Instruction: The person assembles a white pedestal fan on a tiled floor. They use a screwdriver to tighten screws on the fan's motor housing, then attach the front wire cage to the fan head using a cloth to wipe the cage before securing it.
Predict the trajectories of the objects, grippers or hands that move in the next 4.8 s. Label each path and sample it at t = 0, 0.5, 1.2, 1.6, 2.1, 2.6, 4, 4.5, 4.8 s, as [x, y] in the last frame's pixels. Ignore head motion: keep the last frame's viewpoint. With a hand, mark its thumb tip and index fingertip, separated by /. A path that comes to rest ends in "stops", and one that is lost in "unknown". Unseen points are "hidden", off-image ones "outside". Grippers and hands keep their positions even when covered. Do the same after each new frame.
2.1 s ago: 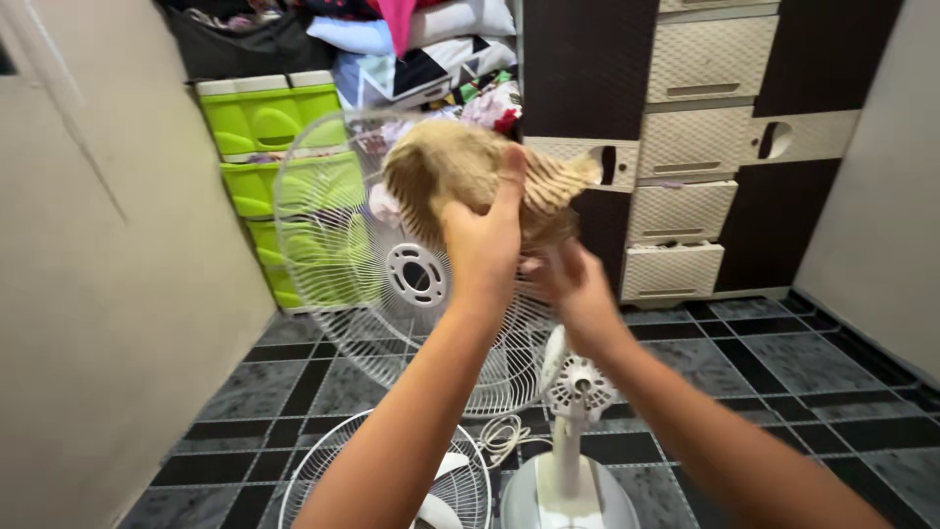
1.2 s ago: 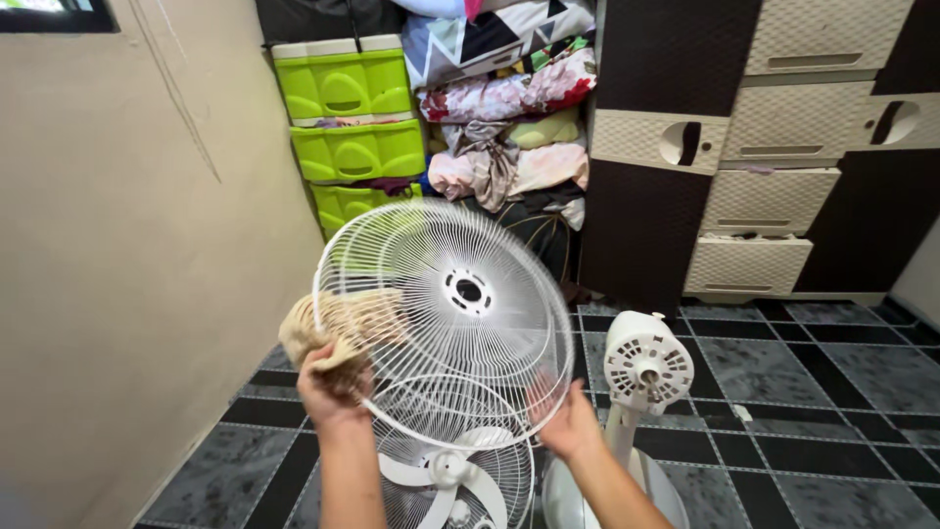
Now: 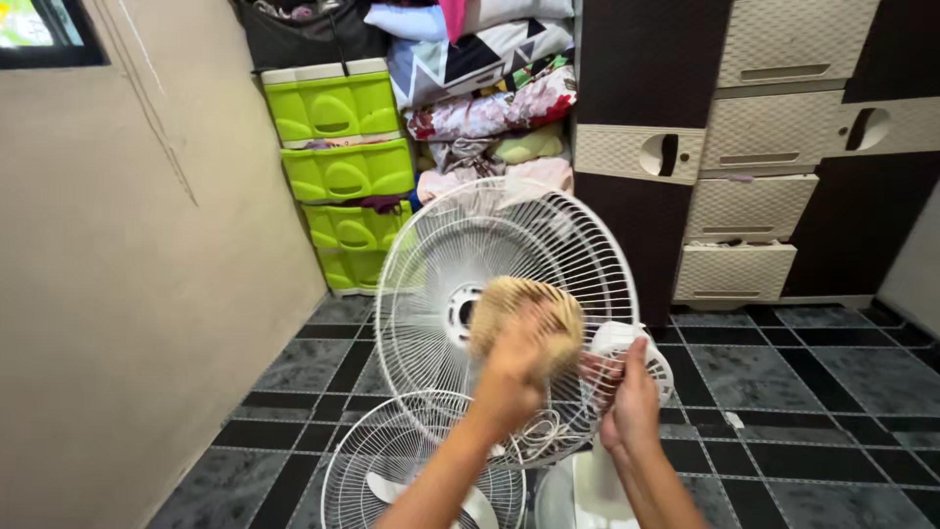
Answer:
white rear fan grille: [499, 316] [484, 334] [481, 333] [494, 330] [499, 328] [521, 300] [547, 281] [581, 268] [598, 286]
beige striped cloth: [526, 319] [476, 226] [565, 266] [531, 314] [425, 314] [531, 390] [468, 407] [483, 443] [505, 501]
left hand: [540, 359]/[554, 344] [468, 251]/[485, 231] [556, 290]/[550, 286] [532, 334]/[520, 306] [436, 319]/[411, 302] [550, 400]/[542, 386] [472, 400]/[453, 404] [455, 439]/[450, 422] [489, 484]/[486, 477]
right hand: [644, 343]/[613, 362] [635, 339]/[608, 372] [627, 336]/[601, 365] [640, 338]/[612, 372] [654, 342]/[626, 374] [680, 344]/[648, 366] [721, 347]/[685, 375] [757, 360]/[715, 384] [772, 360]/[715, 366]

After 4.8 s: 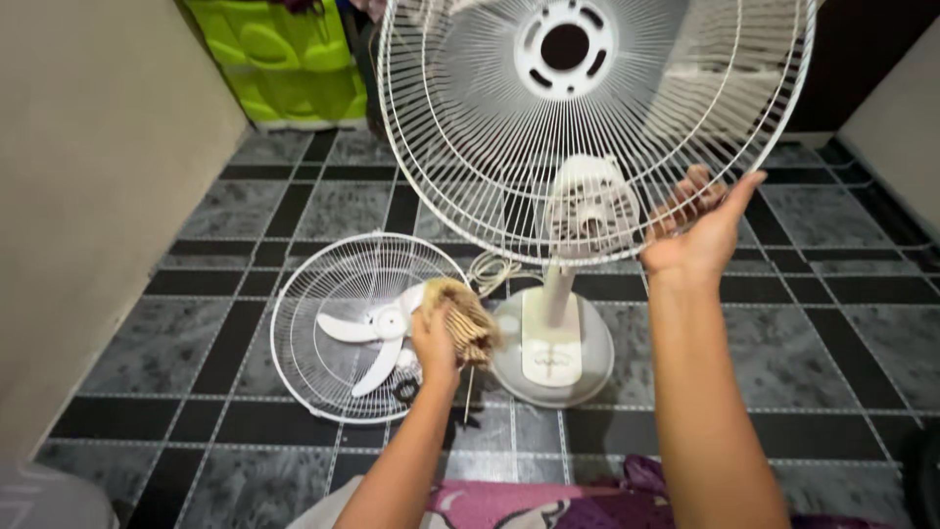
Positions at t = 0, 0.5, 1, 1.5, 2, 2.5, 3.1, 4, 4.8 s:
white rear fan grille: [585, 81] [588, 122] [566, 98] [522, 91] [453, 97] [389, 65] [506, 85] [590, 206] [590, 202]
beige striped cloth: [464, 320] [475, 382] [487, 382] stops
left hand: [444, 305]/[441, 298] [494, 382]/[469, 362] [423, 266]/[428, 263] [459, 232]/[408, 190] [455, 128]/[412, 103] [223, 174]/[316, 84] [358, 207]/[332, 116] [428, 216]/[425, 190] [439, 178]/[445, 162]
right hand: [767, 172]/[703, 181] [780, 176]/[720, 177] [761, 195]/[704, 204] [717, 175]/[663, 211] [578, 209]/[538, 240] [461, 261]/[494, 272] [602, 196]/[632, 125] [752, 249]/[754, 245] [735, 243]/[735, 239]

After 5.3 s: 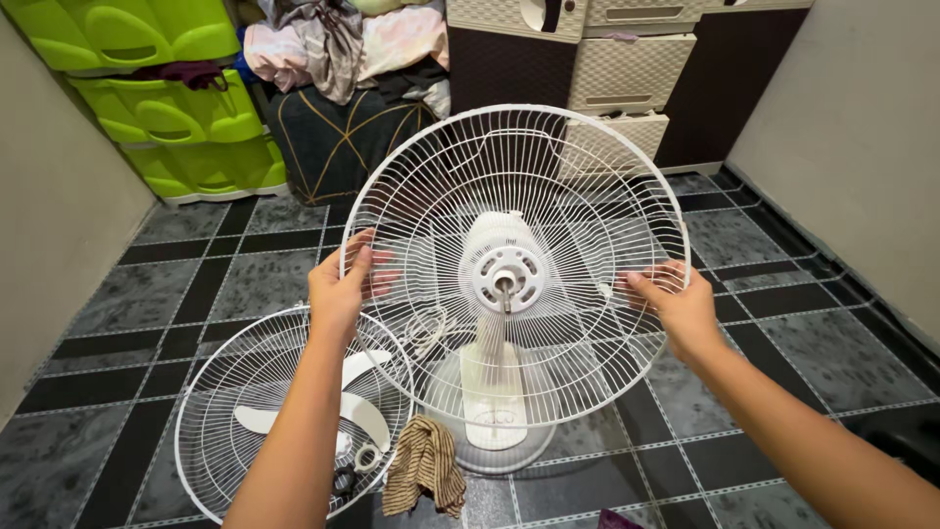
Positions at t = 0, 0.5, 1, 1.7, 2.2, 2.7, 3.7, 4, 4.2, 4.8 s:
white rear fan grille: [513, 270] [513, 264] [512, 267] [519, 261] [520, 261] [512, 260] [526, 247] stops
left hand: [365, 246]/[372, 231] [369, 236]/[376, 223] [373, 234]/[380, 222] [489, 307]/[494, 272] [501, 295]/[499, 259] [499, 294]/[496, 260] [498, 297]/[500, 259] [494, 301]/[498, 259] [491, 303]/[497, 263] [293, 333]/[288, 323]
right hand: [635, 277]/[644, 272] [635, 280]/[647, 277] [632, 286]/[643, 279] [635, 285]/[642, 275] [634, 281]/[642, 270] [576, 295]/[581, 266] [522, 290]/[508, 261] [516, 286]/[508, 259] [517, 285]/[510, 258] [511, 280]/[510, 260]

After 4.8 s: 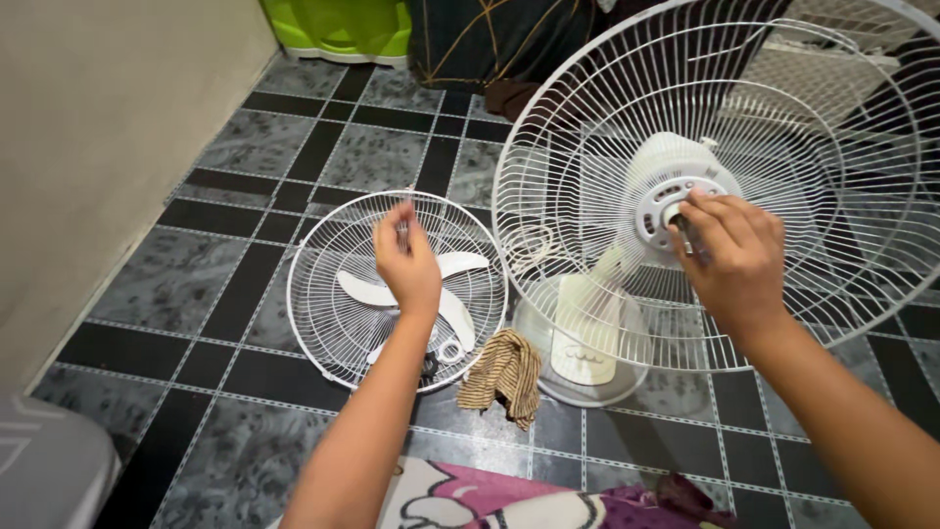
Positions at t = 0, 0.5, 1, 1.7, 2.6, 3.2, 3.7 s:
white rear fan grille: [712, 191] [700, 192] [718, 189] [692, 209] [681, 208] stops
white plastic ring nut: [449, 351] [452, 346] [440, 321] [658, 276] [690, 233] stops
left hand: [417, 219]/[414, 207] [447, 348]/[454, 331] [451, 326]/[434, 303] [644, 296]/[631, 246] [668, 258]/[669, 214] [672, 257]/[653, 210] [674, 257]/[656, 212]
right hand: [675, 228]/[686, 206] [673, 228]/[684, 204] [675, 231]/[686, 207] [687, 244]/[700, 205] [685, 252]/[689, 205] stops

